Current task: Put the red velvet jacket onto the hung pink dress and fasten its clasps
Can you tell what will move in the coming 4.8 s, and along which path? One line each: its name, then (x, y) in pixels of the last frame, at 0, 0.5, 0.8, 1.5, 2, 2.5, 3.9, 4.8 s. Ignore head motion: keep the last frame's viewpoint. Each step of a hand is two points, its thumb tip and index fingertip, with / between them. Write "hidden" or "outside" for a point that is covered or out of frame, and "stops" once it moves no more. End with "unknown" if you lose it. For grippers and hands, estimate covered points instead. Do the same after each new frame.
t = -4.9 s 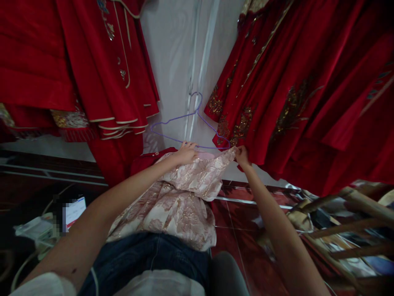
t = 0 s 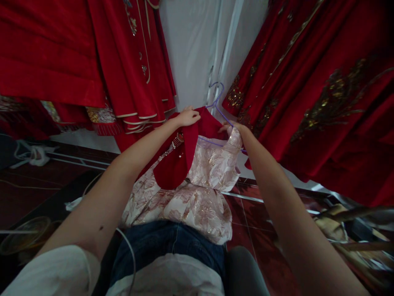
red velvet jacket: (188, 144) (193, 142) (197, 142) (207, 144) (207, 154) (205, 155) (209, 151) (209, 151)
left hand: (198, 116)/(196, 120) (201, 121)/(199, 123) (201, 122)/(199, 123) (197, 135)/(197, 135) (203, 125)/(204, 134) (205, 142)/(203, 137) (211, 136)/(209, 134) (210, 137)/(210, 136)

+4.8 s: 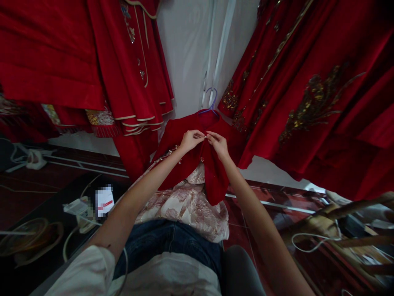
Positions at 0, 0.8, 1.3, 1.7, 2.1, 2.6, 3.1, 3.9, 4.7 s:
red velvet jacket: (202, 150) (200, 151) (197, 151) (195, 149) stops
left hand: (205, 137)/(205, 137) (195, 146)/(201, 150) (188, 152)/(188, 152) (185, 148)/(182, 146) (184, 143)/(184, 143) (186, 146)/(185, 143) (184, 146)/(184, 143) (183, 164)/(184, 162) (182, 163)/(183, 160)
right hand: (208, 135)/(208, 132) (210, 156)/(213, 151) (189, 153)/(195, 150) (187, 155)/(193, 149) (186, 147)/(188, 143) (187, 145)/(188, 143) (189, 144)/(189, 143) (196, 172)/(197, 167) (186, 158)/(187, 157)

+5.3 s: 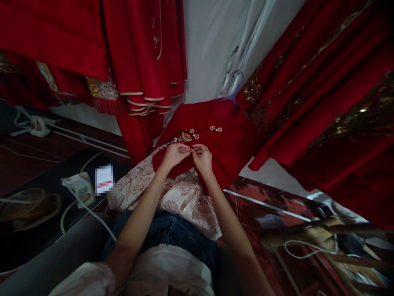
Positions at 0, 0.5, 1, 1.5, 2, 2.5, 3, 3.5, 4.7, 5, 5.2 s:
pink brocade dress: (183, 193) (183, 193) (183, 193) (183, 193) (183, 193) (183, 193) (183, 193) (183, 193) (187, 178) (191, 176) (191, 176)
red velvet jacket: (204, 141) (204, 141) (205, 144) (206, 144) (209, 146) (216, 148) (220, 146) (221, 149) (231, 118) (236, 117) (237, 118)
left hand: (189, 153)/(190, 150) (188, 153)/(188, 151) (188, 154)/(190, 149) (191, 153)/(191, 152) (192, 144)/(193, 143) (195, 137)/(197, 136) (211, 130)/(211, 128) (221, 131)/(220, 129) unknown
right hand: (194, 150)/(193, 147) (194, 149)/(192, 149) (210, 155)/(208, 153) (206, 155)/(205, 153) (210, 155)/(208, 154) (216, 155)/(214, 153) (219, 155)/(216, 153) (222, 156)/(219, 154) (242, 118)/(249, 118) (255, 120)/(257, 120) (256, 123)/(256, 127)

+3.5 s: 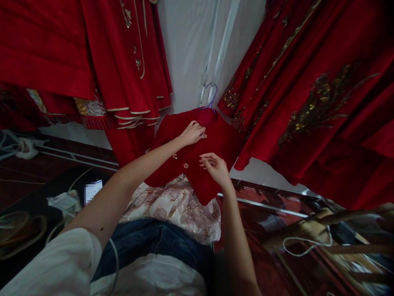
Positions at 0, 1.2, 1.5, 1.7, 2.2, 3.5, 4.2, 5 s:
pink brocade dress: (175, 201) (175, 184) (180, 182) (180, 182) (180, 183) (182, 185) (184, 187) (181, 184)
red velvet jacket: (194, 151) (200, 124) (202, 123) (201, 123) (145, 153) stops
right hand: (203, 159)/(201, 157) (220, 123)/(228, 123) (233, 124)/(235, 124) (234, 127)/(235, 130) (226, 128)/(233, 131) (228, 139)/(228, 139) (252, 141)/(253, 142) (234, 123)/(233, 127)

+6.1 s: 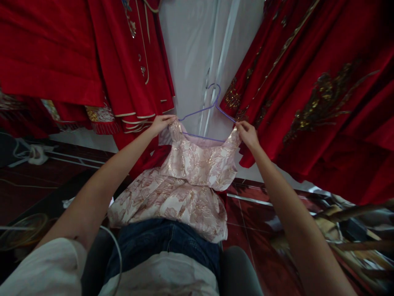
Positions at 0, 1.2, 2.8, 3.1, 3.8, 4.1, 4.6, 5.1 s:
red velvet jacket: (159, 156) (160, 134) (176, 131) (189, 125) (201, 129) (208, 135) (201, 152) (199, 152)
left hand: (178, 119)/(177, 119) (167, 90)/(167, 92) (191, 116)/(192, 117) (194, 125)/(193, 126) (194, 128)/(194, 128) (200, 128)/(198, 128) (197, 139)/(201, 136) (199, 139)/(197, 136)

